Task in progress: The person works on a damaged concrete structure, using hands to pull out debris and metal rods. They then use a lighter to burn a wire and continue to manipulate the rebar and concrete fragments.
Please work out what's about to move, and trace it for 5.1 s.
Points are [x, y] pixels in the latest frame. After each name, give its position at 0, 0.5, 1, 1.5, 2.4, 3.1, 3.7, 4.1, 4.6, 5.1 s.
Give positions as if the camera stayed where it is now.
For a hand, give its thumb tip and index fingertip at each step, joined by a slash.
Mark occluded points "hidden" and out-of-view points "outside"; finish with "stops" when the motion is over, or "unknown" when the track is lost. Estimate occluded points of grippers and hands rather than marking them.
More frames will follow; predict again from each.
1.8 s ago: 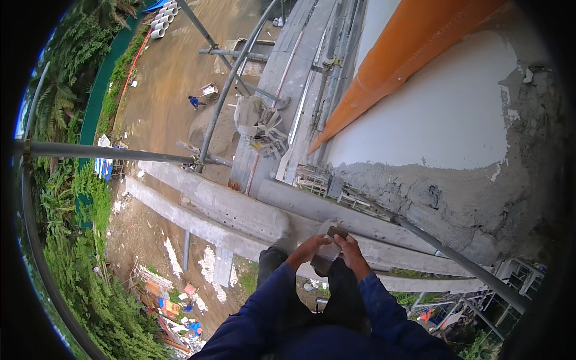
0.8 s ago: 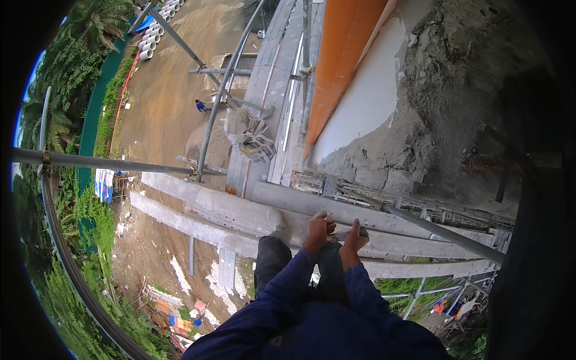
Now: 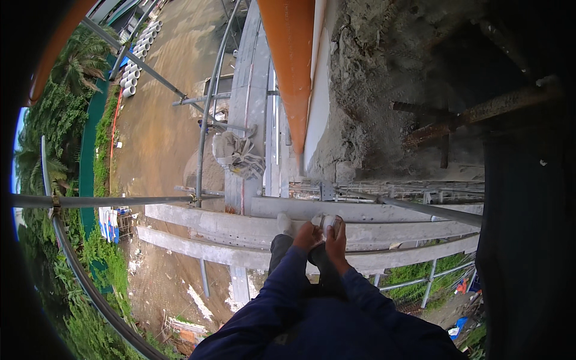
wooden spool of white string: [329, 225] [327, 244] [348, 251] [418, 274] hidden hidden hidden hidden hidden hidden
left hand: [314, 223]/[316, 226] [307, 216]/[311, 213] [295, 207]/[301, 203] [289, 188]/[297, 185] [336, 219]/[343, 228] unknown
right hand: [332, 226]/[340, 216] [339, 231]/[332, 230] [366, 242]/[361, 238] [428, 282]/[434, 268] unknown

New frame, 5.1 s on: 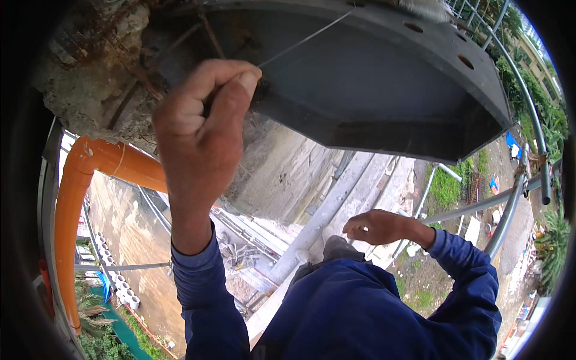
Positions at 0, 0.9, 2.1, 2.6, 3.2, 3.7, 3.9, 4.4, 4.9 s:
red lighter: hidden hidden hidden [333, 241] [333, 134] [323, 99] [322, 96] [324, 96] [328, 99]
length of thin white string: [281, 54] [294, 70] [320, 85] [294, 80] [299, 88] [293, 91] [292, 91] [295, 88] [285, 93]
left hand: [244, 80]/[252, 74] [268, 87]/[263, 74] [289, 99]/[297, 88] [263, 100]/[270, 90] [270, 107]/[277, 100] [266, 109]/[274, 100] [269, 107]/[276, 98] [271, 104]/[280, 97] [264, 110]/[271, 104]
right hand: [353, 235]/[348, 233] [347, 250]/[344, 247] [332, 255]/[333, 251] [331, 246]/[328, 239] [315, 136]/[315, 143] [298, 99]/[313, 104] [299, 100]/[307, 97] [299, 100]/[315, 103] [299, 104]/[304, 97]

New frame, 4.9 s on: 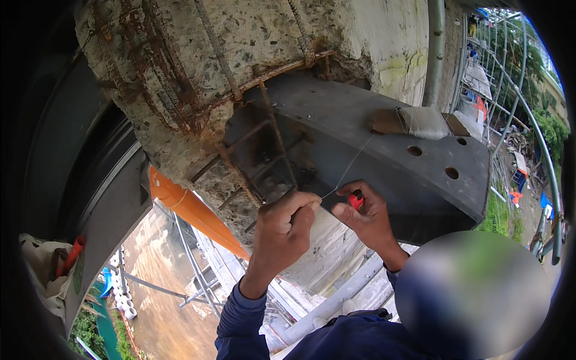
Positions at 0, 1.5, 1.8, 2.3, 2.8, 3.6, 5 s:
red lighter: [356, 200] [362, 299] hidden hidden hidden hidden hidden
length of thin white string: [327, 195] [270, 267] [257, 277] [266, 259] [255, 260] [237, 261] [230, 268]
left hand: [312, 205]/[317, 201] [255, 270]/[258, 264] [246, 281]/[249, 275] [262, 266]/[264, 261] [263, 257]/[269, 252] [227, 242]/[230, 238] [227, 275]/[226, 271]
right hand: [335, 202]/[340, 196] [364, 310]/[364, 303] [373, 329]/[372, 325] [355, 307]/[352, 304] [348, 291]/[349, 288] [246, 267]/[235, 255] [235, 270]/[230, 266]

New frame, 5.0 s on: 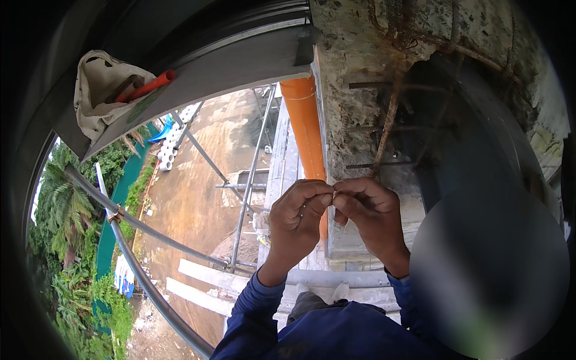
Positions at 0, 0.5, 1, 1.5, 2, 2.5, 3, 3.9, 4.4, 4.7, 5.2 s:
length of thin white string: [334, 192] [319, 206] [316, 214] [318, 213] [328, 195] [324, 183] [311, 160] [312, 120] [299, 149] [269, 163] [288, 113]
left hand: [324, 196]/[327, 192] [306, 213]/[316, 203] [307, 217]/[313, 210] [314, 221]/[314, 214] [321, 196]/[321, 189] [315, 185]/[315, 182] [302, 161]/[300, 156] [293, 127]/[295, 118] [283, 149]/[289, 120] [251, 171]/[252, 152] [249, 116]/[259, 92]
right hand: [339, 198]/[336, 191] [323, 208]/[321, 209] [322, 220]/[318, 223] [324, 217]/[319, 216] [333, 199]/[330, 194] [334, 193]/[330, 191] [326, 169]/[321, 171] [321, 135]/[315, 133] [323, 172]/[320, 169] [290, 182]/[299, 168] [297, 147]/[298, 136]

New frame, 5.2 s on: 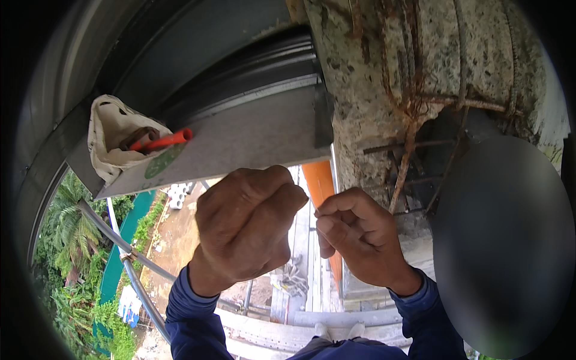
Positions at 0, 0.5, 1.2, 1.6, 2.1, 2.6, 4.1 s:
length of thin white string: [312, 202] [312, 125] [309, 18] outside outside outside hidden
left hand: [277, 206]/[288, 193] [249, 75]/[275, 41] outside unknown
right hand: [320, 230]/[321, 219] [340, 227]/[335, 224] [375, 208]/[372, 203] [382, 157]/[375, 152] [358, 97]/[346, 86] [360, 82]/[349, 75] [410, 69]/[401, 65]

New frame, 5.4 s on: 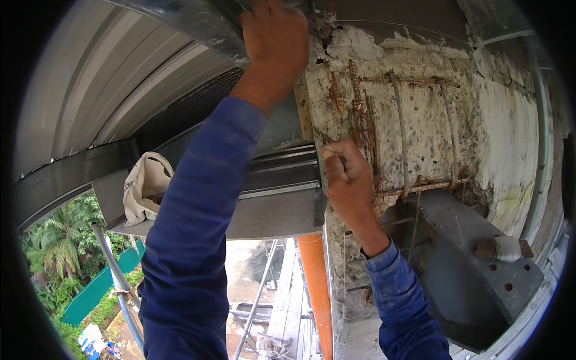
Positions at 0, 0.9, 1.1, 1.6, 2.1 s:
length of thin white string: [318, 121] [332, 110] stops
left hand: [291, 17]/[286, 7] [305, 39]/[287, 24] [305, 32]/[291, 20] [305, 29]/[295, 18] [303, 29]/[296, 21]
right hand: [331, 158]/[324, 157] [340, 154]/[334, 155] [340, 155]/[334, 155] [345, 152]/[338, 151] [345, 152]/[338, 151]

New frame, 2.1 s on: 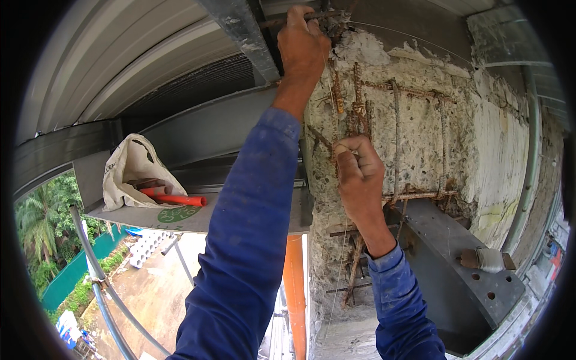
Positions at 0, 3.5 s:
length of thin white string: [333, 106] [321, 275]
right hand: [343, 153]/[336, 152] [309, 295]/[307, 282]

